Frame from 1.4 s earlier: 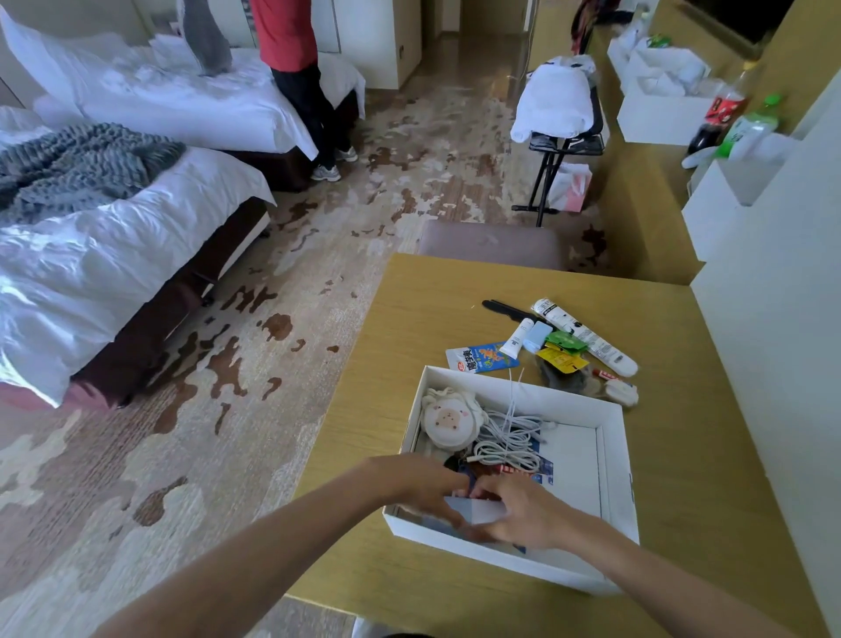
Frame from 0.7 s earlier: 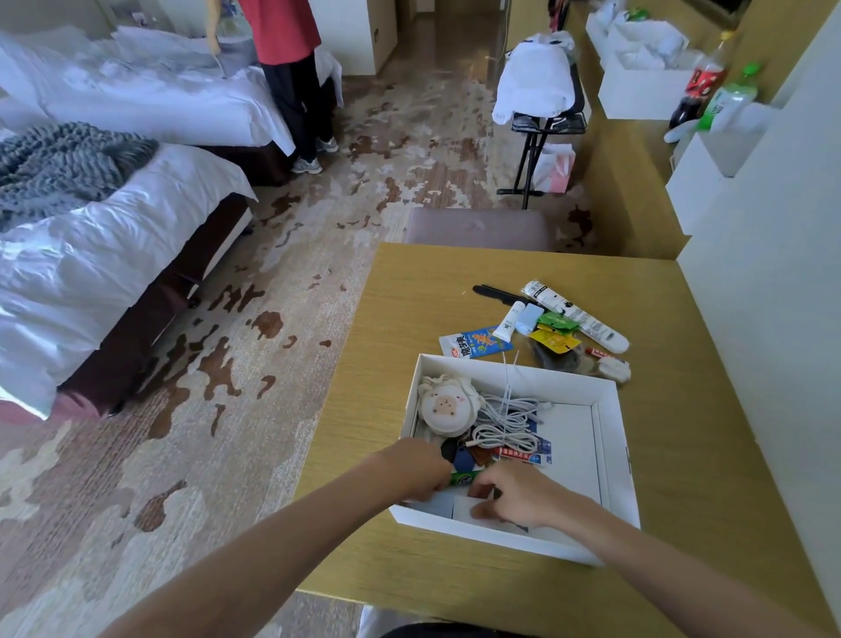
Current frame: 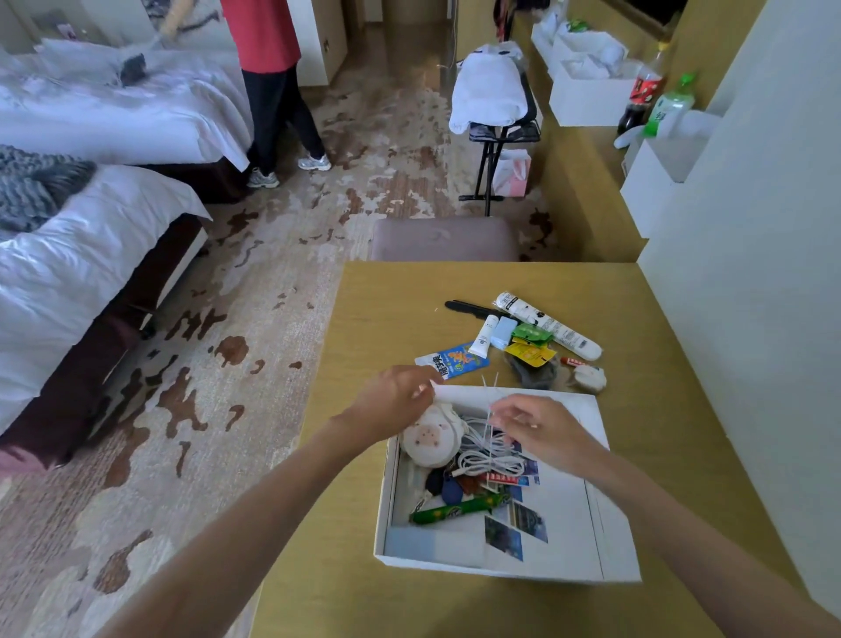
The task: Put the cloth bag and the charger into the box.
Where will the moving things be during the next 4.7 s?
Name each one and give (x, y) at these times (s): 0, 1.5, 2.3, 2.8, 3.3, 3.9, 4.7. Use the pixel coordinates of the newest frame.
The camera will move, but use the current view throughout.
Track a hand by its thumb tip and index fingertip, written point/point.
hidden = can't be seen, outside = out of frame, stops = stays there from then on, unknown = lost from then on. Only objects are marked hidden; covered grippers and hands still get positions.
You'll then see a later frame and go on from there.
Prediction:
small light blue box: (503, 333) (510, 314) (537, 470) (503, 543) (498, 549) (507, 552) (507, 552)
white tube with black cap: (484, 335) (481, 310) (486, 412) (455, 445) (462, 459) (476, 489) (466, 490)
left hand: (428, 387)/(439, 380) (475, 330)/(470, 326) (484, 439)/(477, 424) (455, 474)/(450, 457) (458, 489)/(452, 471) (456, 486)/(459, 469) (435, 365)/(428, 351)
right hand: (495, 417)/(486, 414) (505, 318)/(515, 303) (523, 471)/(519, 443) (499, 565)/(478, 522) (492, 559)/(488, 544) (505, 495)/(498, 477) (524, 358)/(519, 361)

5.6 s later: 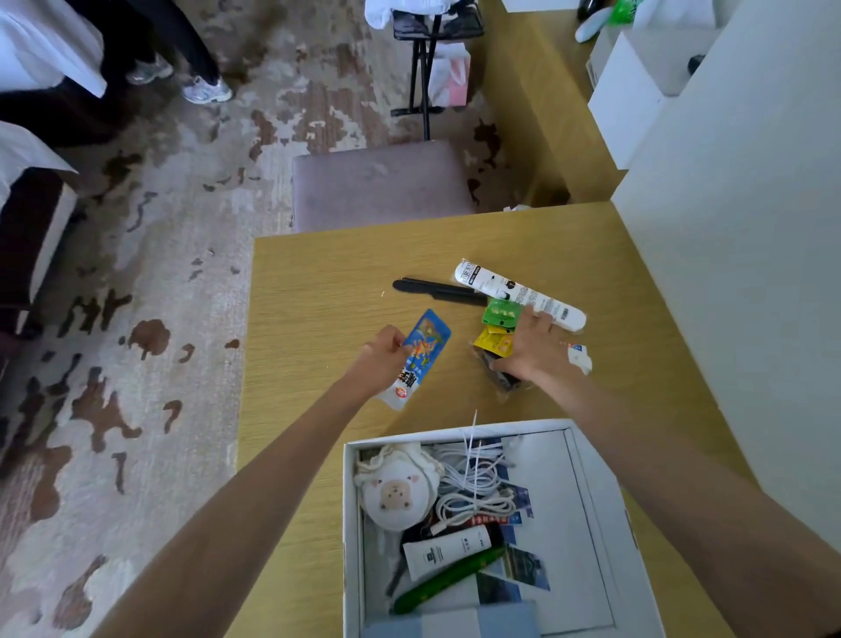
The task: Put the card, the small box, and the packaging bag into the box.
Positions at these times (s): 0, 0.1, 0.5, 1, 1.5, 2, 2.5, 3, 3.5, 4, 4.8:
blue snack packet: (417, 357) (421, 354) (420, 371) (465, 372) (447, 445) (459, 474) (489, 496) (440, 576) stops
black charger in plastic bag: (505, 374) (501, 372) (502, 370) (561, 375) (523, 482) (518, 482) (536, 492) (539, 486) stops
left hand: (408, 346)/(402, 350) (411, 342)/(404, 347) (410, 358)/(402, 365) (448, 355)/(447, 368) (430, 437)/(427, 451) (441, 469)/(437, 480) (473, 503)/(468, 496) (452, 548)/(447, 531) (454, 369)/(467, 372) (475, 344)/(474, 326) (505, 328)/(501, 330)
right hand: (489, 369)/(531, 307) (482, 374)/(538, 306) (499, 391)/(535, 329) (550, 428)/(567, 356) (548, 517)/(527, 450) (545, 512)/(519, 434) (540, 520)/(515, 475) (490, 549)/(474, 524) (536, 405)/(522, 384) (533, 337)/(538, 339) (533, 344)/(532, 333)

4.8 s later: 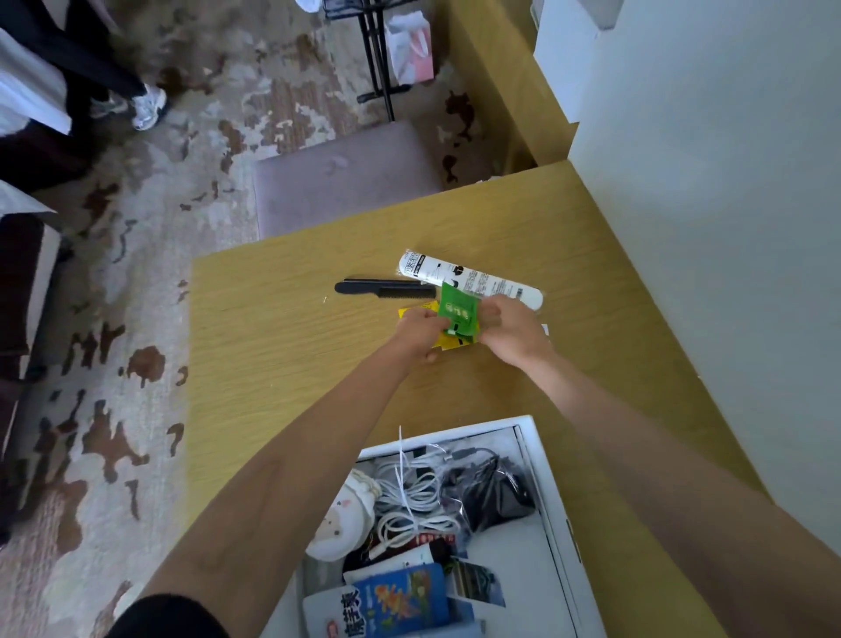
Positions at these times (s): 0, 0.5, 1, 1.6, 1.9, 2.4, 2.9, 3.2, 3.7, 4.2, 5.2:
green tea sachets: (459, 309) (454, 337) (492, 475) (517, 579) (527, 616) (536, 614) (523, 611) (522, 592) stops
yellow Lipton tea sachets: (444, 335) (444, 335) (444, 335) (444, 335) (444, 335) (444, 335) (444, 335) (444, 335) (444, 335) (430, 331) (441, 365)
left hand: (448, 320)/(444, 324) (428, 325)/(432, 333) (459, 478)/(473, 507) (500, 603)/(493, 586) (469, 572)/(461, 574) (429, 482)/(437, 472) (415, 432)/(425, 421) (421, 435)/(428, 427) (410, 380)/(410, 395) (414, 339)/(406, 301) (420, 360)/(414, 367)
right hand: (477, 334)/(478, 322) (459, 343)/(453, 327) (498, 451)/(511, 424) (514, 570)/(491, 543) (513, 598)/(490, 559) (517, 587)/(486, 546) (533, 588)/(497, 546) (508, 549)/(480, 520) (485, 359)/(480, 351) (452, 340)/(442, 300) (437, 355)/(433, 313)

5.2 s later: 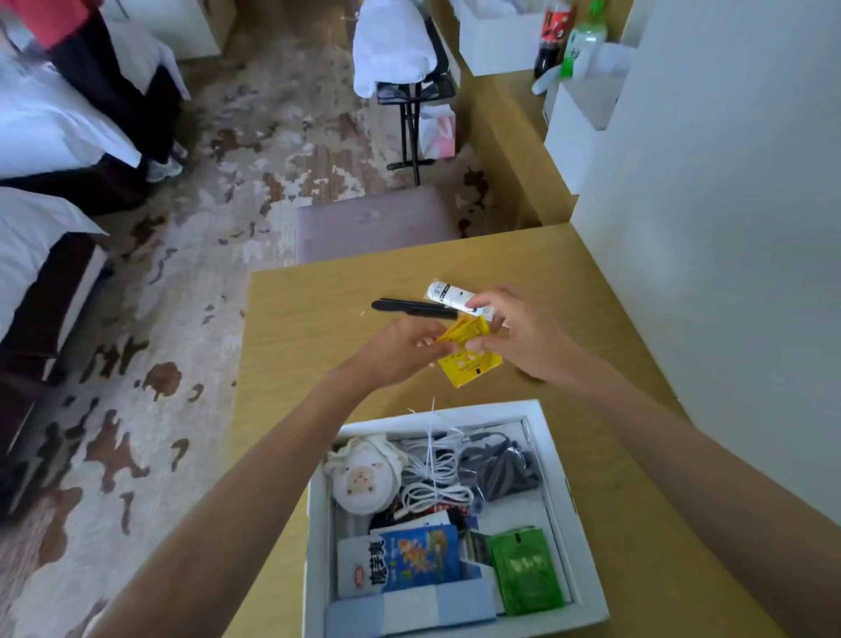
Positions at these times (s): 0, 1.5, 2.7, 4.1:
yellow Lipton tea sachets: (469, 351) (522, 574) (527, 577) (520, 493)
left hand: (455, 343)/(448, 351) (492, 530)/(485, 530) (478, 530)/(482, 526) (457, 412)/(456, 415)
right hand: (468, 340)/(467, 309) (537, 526)/(515, 516) (534, 542)/(516, 514) (533, 376)/(527, 357)

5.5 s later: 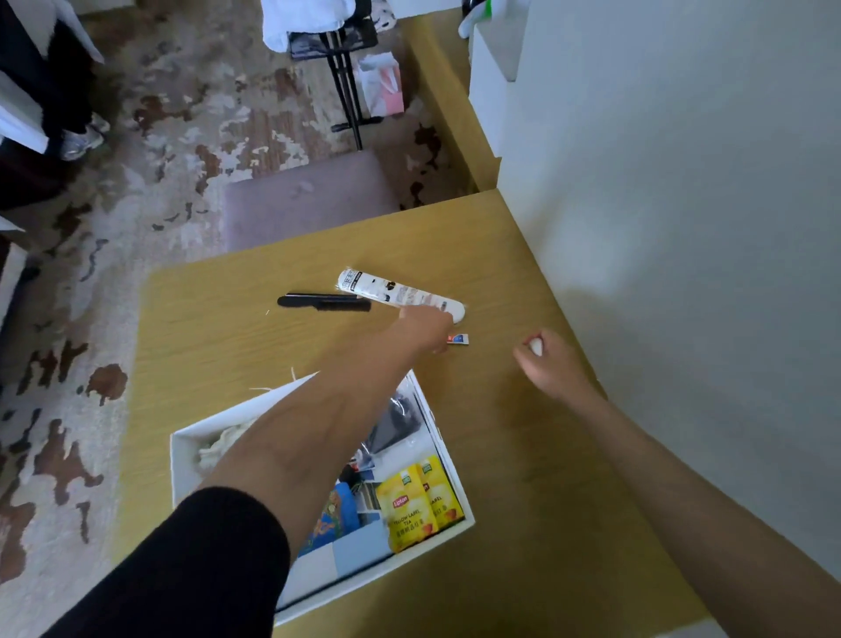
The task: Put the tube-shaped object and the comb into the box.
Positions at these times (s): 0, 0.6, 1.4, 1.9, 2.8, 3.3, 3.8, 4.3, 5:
white earbud case: (536, 346) (551, 358) (319, 465) (303, 470) stops
mini red and white toothpaste tube: (455, 339) (477, 306) (282, 518) (290, 553) (290, 553) (290, 553) (290, 553) (290, 553) hidden
long white printed packet: (401, 295) (401, 295) (401, 295) (401, 295) (382, 290) (392, 295) (405, 286) (322, 326) (309, 550)
thin black pen: (323, 296) (323, 296) (323, 296) (323, 296) (330, 297) (340, 302) (332, 305) (230, 319) (233, 449)
left hand: (437, 337)/(441, 323) (470, 315)/(462, 307) (260, 531)/(279, 504) (213, 506)/(232, 493) (315, 319)/(320, 299) (334, 311)/(329, 291) (316, 310)/(318, 311) (216, 338)/(219, 342) (207, 471)/(224, 457)
right hand: (517, 348)/(519, 348) (525, 350)/(526, 351) (308, 507)/(287, 458) (305, 484)/(277, 460) (400, 310)/(392, 296) (418, 316)/(416, 295) (409, 319)/(413, 296) (343, 389)/(328, 340) (372, 539)/(331, 518)

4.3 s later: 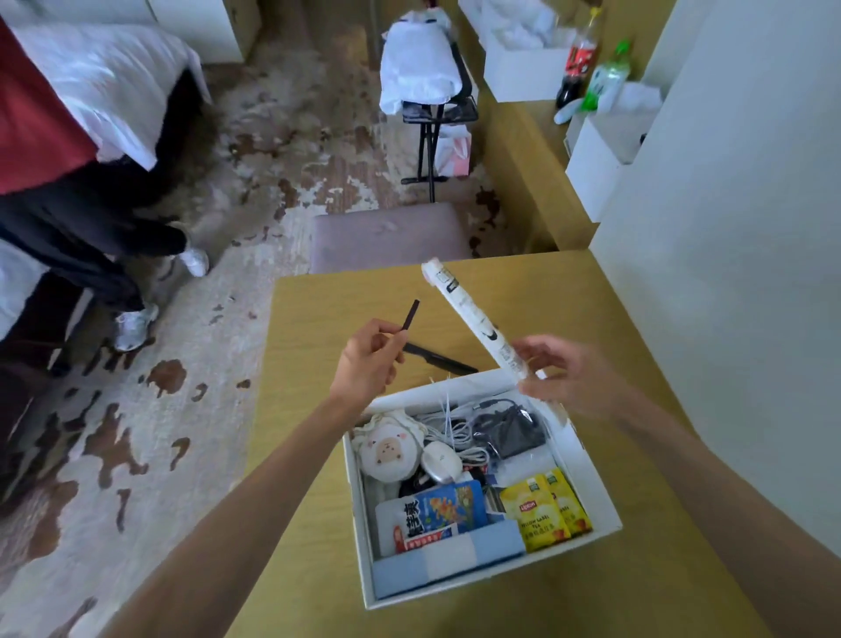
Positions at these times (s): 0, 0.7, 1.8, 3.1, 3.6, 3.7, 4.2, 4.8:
long white printed packet: (489, 335) (447, 537) (457, 529) stops
thin black pen: (407, 320) (410, 428) (424, 497) (424, 497) (424, 497) (424, 497) (424, 497) hidden
black comb: (431, 357) (431, 357) (431, 357) (437, 353) (488, 351) (505, 380) (432, 509) (427, 523)
left hand: (403, 332)/(402, 336) (391, 442)/(404, 433) (404, 420)/(415, 412) (400, 393)/(396, 397) (402, 398)/(384, 413) (401, 397)/(382, 413) (353, 444)/(348, 408) (356, 503)/(335, 446)
right hand: (517, 388)/(511, 344) (522, 531)/(478, 509) (499, 431)/(485, 423) (449, 364)/(456, 362) (521, 358)/(523, 371) (543, 389)/(541, 398) (468, 483)/(470, 495) (485, 511)/(472, 510)

